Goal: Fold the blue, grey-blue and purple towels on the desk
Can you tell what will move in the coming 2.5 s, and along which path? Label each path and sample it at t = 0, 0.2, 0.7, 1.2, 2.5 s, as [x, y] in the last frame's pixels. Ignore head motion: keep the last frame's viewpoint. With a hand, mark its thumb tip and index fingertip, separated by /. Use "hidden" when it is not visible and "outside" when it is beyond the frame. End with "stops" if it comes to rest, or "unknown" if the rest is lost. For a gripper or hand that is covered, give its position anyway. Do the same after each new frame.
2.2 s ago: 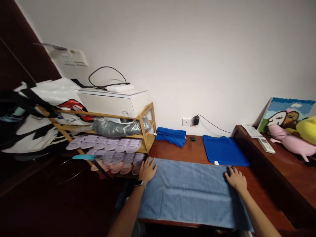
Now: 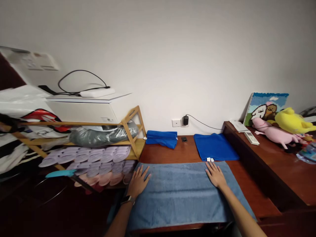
left hand: [149, 174]/[148, 167] [147, 175]/[145, 167] [148, 171]/[147, 163] [149, 170]/[147, 163] [147, 192]/[148, 183]
right hand: [206, 170]/[206, 163] [215, 170]/[216, 163] [218, 169]/[218, 162] [216, 167]/[219, 161] [205, 189]/[204, 179]

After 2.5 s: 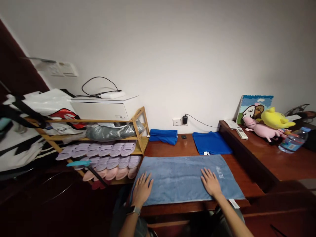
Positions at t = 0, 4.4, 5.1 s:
grey-blue towel: [184, 177] [158, 185] [155, 187]
right hand: [201, 176]/[200, 169] [147, 163]/[146, 162] [166, 152]/[167, 154]

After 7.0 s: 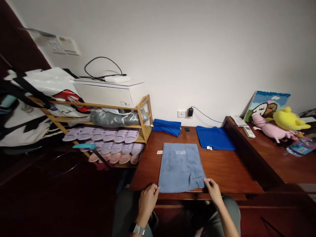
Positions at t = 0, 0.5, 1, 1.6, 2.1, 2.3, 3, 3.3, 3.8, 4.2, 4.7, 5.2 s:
left hand: [158, 187]/[157, 192] [157, 187]/[155, 194] [174, 178]/[174, 168] [169, 166]/[169, 159] [180, 157]/[180, 150] [172, 156]/[171, 149] [171, 148]/[172, 143] [181, 161]/[182, 154] [168, 167]/[169, 159] [175, 168]/[175, 160] [181, 161]/[182, 154] [169, 156]/[169, 149]
right hand: [204, 179]/[204, 184] [207, 185]/[206, 179] [195, 181]/[198, 172] [190, 167]/[193, 160] [185, 156]/[186, 151] [195, 157]/[197, 152] [192, 151]/[194, 146] [188, 155]/[190, 149] [195, 166]/[197, 160] [189, 168]/[191, 160] [186, 161]/[187, 154] [195, 155]/[196, 151]

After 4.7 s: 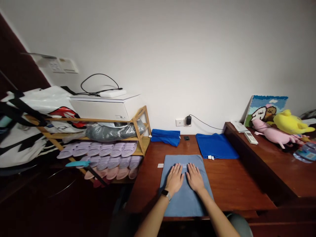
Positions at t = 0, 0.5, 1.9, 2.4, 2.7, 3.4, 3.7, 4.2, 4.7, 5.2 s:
left hand: [182, 175]/[182, 166] [169, 168]/[169, 161] [166, 192]/[165, 182] [177, 182]/[178, 173] [167, 179]/[168, 170] [167, 189]/[169, 178] [179, 189]/[179, 178] [178, 186]/[177, 176] [177, 182]/[176, 172] [168, 176]/[166, 170]
right hand: [187, 174]/[188, 166] [197, 167]/[198, 162] [194, 189]/[197, 179] [189, 182]/[191, 173] [195, 181]/[198, 173] [198, 188]/[200, 179] [184, 188]/[185, 177] [189, 185]/[190, 175] [192, 176]/[193, 168] [192, 172]/[194, 165]

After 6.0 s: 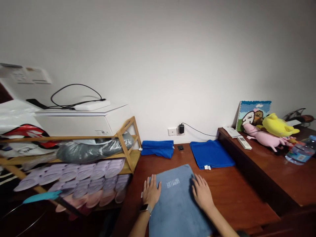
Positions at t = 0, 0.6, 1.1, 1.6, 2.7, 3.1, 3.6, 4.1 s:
grey-blue towel: [177, 201] [189, 212] [190, 203] [210, 189] [214, 154] stops
blue towel: [159, 149] [159, 149] [159, 149] [159, 149] [159, 149] [158, 149] [157, 150] [156, 175]
left hand: [159, 184]/[155, 176] [156, 216]/[153, 216] unknown
right hand: [193, 187]/[191, 179] [218, 192]/[215, 185] [214, 189]/[213, 182] [230, 168]/[225, 166] [199, 181]/[196, 181] [165, 152]/[163, 151] [161, 141]/[160, 141] [154, 160]/[158, 158]

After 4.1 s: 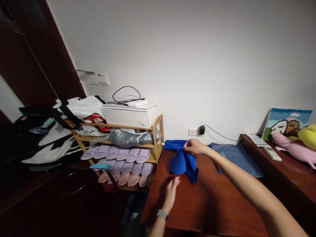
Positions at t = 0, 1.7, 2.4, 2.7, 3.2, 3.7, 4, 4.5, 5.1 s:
blue towel: [183, 163] [203, 195] [200, 186] [201, 198] [203, 199] stops
left hand: [175, 176]/[179, 178] [149, 156]/[151, 154] unknown
right hand: [182, 150]/[185, 149] [265, 181]/[260, 171] [265, 206]/[261, 200] [271, 220]/[264, 213] [234, 194]/[230, 187] [223, 185]/[222, 177] [213, 178]/[212, 171] [236, 180]/[238, 174] [232, 181]/[233, 174]

